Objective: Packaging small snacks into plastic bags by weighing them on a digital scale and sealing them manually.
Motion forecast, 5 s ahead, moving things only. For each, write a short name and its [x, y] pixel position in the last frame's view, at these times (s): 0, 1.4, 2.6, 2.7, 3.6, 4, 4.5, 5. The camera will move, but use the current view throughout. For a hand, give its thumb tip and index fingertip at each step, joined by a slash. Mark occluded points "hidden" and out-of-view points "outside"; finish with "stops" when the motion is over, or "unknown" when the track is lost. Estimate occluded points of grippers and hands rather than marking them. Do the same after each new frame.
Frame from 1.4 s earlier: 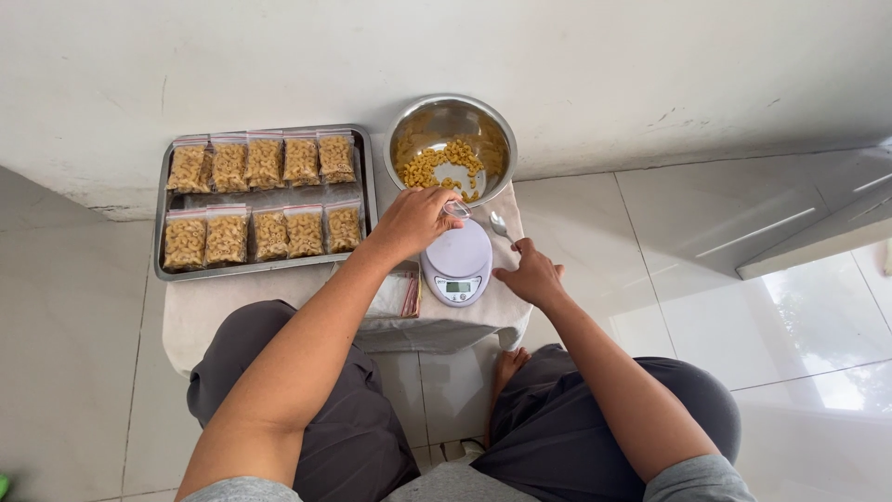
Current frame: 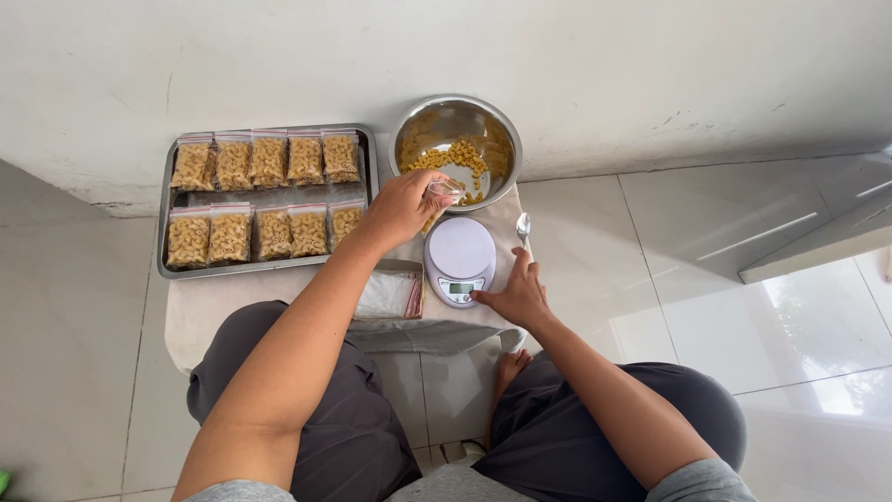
small zip bag filled with yellow snacks: [438, 204] [435, 236] [422, 220] [421, 220] [462, 233] [475, 246] [454, 246] [457, 245]
metal spoon: [524, 236] [524, 236] [524, 236] [524, 236] [533, 215] [537, 209] [542, 224] [532, 241]
left hand: [453, 199]/[446, 180] [441, 215]/[435, 212] [430, 205]/[425, 194] [429, 205]/[423, 194] [473, 241]/[470, 220] [488, 256]/[484, 226] [445, 225]/[441, 217] [441, 229]/[439, 221]
right hand: [472, 292]/[513, 251] [471, 290]/[499, 251] [466, 295]/[502, 256] [466, 296]/[502, 256] [519, 247]/[531, 222] [545, 244]/[547, 206] [570, 243]/[559, 236] [559, 246]/[551, 242]

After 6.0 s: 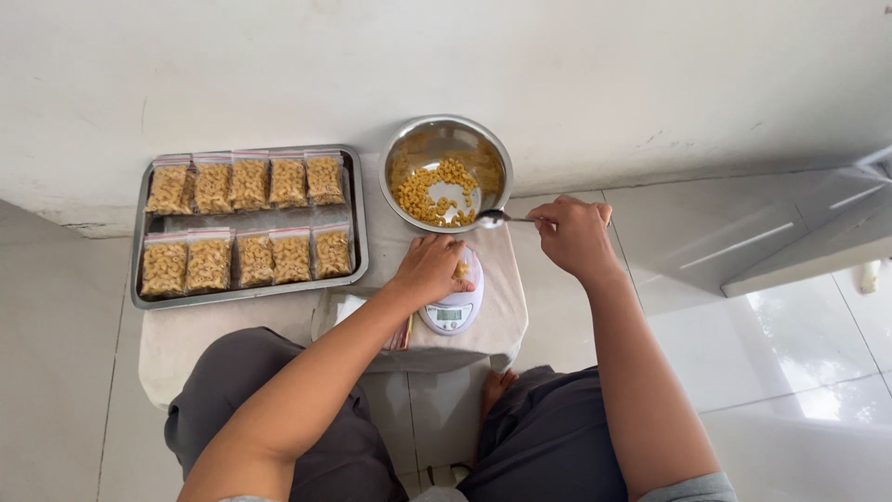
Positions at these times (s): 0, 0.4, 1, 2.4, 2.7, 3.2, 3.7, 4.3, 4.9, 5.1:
small zip bag filled with yellow snacks: [459, 269] [457, 275] [456, 280] [465, 267] [465, 266] [460, 268] [466, 270] [445, 265] [407, 166] [410, 162]
metal spoon: [510, 219] [479, 206] [480, 221] [522, 245] [502, 258] [530, 235] [472, 208] [458, 211] [420, 209] [420, 209]
left hand: [476, 288]/[461, 244] [464, 286]/[448, 255] [454, 282]/[439, 252] [476, 286]/[467, 256] [477, 283]/[467, 255] [463, 286]/[454, 245] [473, 291]/[466, 248] [457, 261]/[461, 246] [391, 149]/[405, 126] [399, 148]/[399, 118]
right hand: [543, 228]/[533, 224] [505, 205]/[500, 207] [500, 217]/[489, 219] [552, 239]/[540, 238] [532, 252]/[518, 256] [563, 235]/[550, 234] [510, 216]/[497, 210] [482, 214]/[471, 211] [396, 204]/[396, 193] [396, 195]/[399, 190]

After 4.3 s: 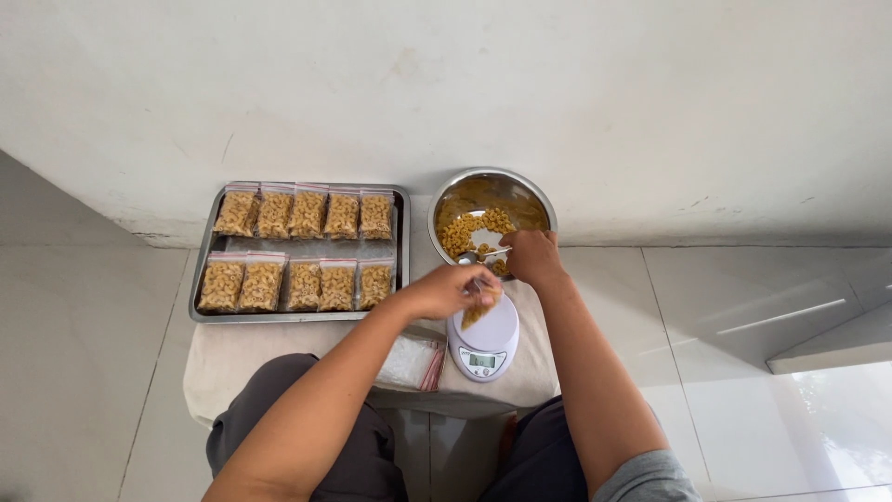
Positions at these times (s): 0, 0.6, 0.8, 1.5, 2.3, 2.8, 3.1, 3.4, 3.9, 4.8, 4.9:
small zip bag filled with yellow snacks: [478, 307] [444, 209] [446, 205] [441, 201] [446, 206] [452, 208] [450, 207] [448, 207] [445, 206] [438, 216] [422, 221]
metal spoon: [491, 251] [514, 226] stops
left hand: [491, 305]/[495, 289] [439, 197]/[453, 176] [446, 198]/[447, 168] [450, 203]/[440, 174] [453, 199]/[452, 196] [457, 200]/[457, 199] [454, 198]/[457, 199] [448, 197]/[456, 199] [440, 192]/[454, 197] [447, 214]/[443, 212] [431, 220]/[424, 215]
right hand: [513, 255]/[503, 251] [437, 247]/[438, 236] [438, 238]/[440, 233] [438, 238]/[440, 213] [460, 203]/[464, 192] [460, 193]/[458, 197] [457, 192]/[456, 201] [458, 193]/[457, 201] [471, 192]/[463, 197] [462, 206]/[458, 201] [437, 219]/[436, 218]

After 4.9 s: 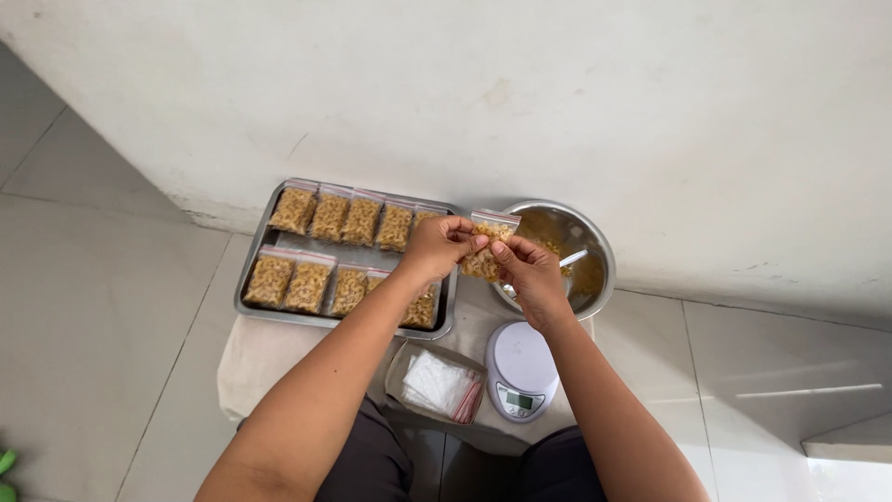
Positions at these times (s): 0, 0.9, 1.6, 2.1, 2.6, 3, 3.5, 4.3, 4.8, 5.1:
small zip bag filled with yellow snacks: [486, 245] [352, 287] [349, 288] [342, 291] stops
small empty clear zip bag: hidden hidden hidden hidden [447, 369] [500, 277] [516, 245] [521, 239] [520, 247] [514, 258]
left hand: [485, 242]/[477, 234] [306, 249]/[300, 230] [319, 242]/[316, 230] [361, 251]/[360, 236] [423, 254]/[421, 242] [488, 283]/[479, 283] [515, 267]/[510, 266] [514, 242]/[508, 259] [516, 274]/[525, 233] [517, 282]/[521, 245]
right hand: [494, 243]/[492, 240] [367, 281]/[379, 274] [361, 290]/[388, 272] [441, 324]/[433, 325] [464, 369]/[461, 370] [512, 272]/[504, 273] [521, 249]/[526, 251] [535, 257]/[523, 249] [522, 260]/[530, 254] [524, 269]/[525, 263]

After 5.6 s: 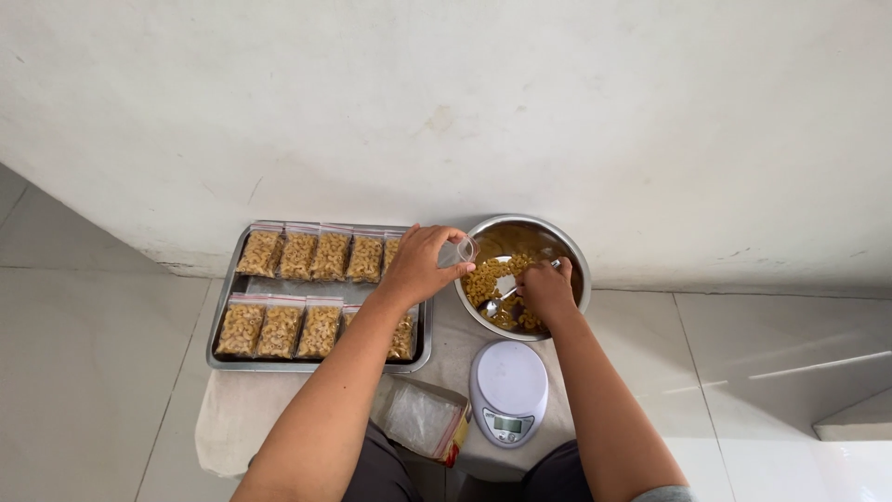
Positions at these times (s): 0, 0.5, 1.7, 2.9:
metal spoon: [503, 298] [523, 283] [528, 272] [540, 273]
small empty clear zip bag: [459, 252] [460, 250] [472, 276] [464, 274]
left hand: [475, 267]/[463, 239] [472, 266]/[463, 235] [481, 295]/[475, 264] [475, 291]/[470, 262]
right hand: [523, 293]/[526, 290] [551, 272]/[546, 273] [546, 273]/[534, 273] [570, 272]/[563, 269]

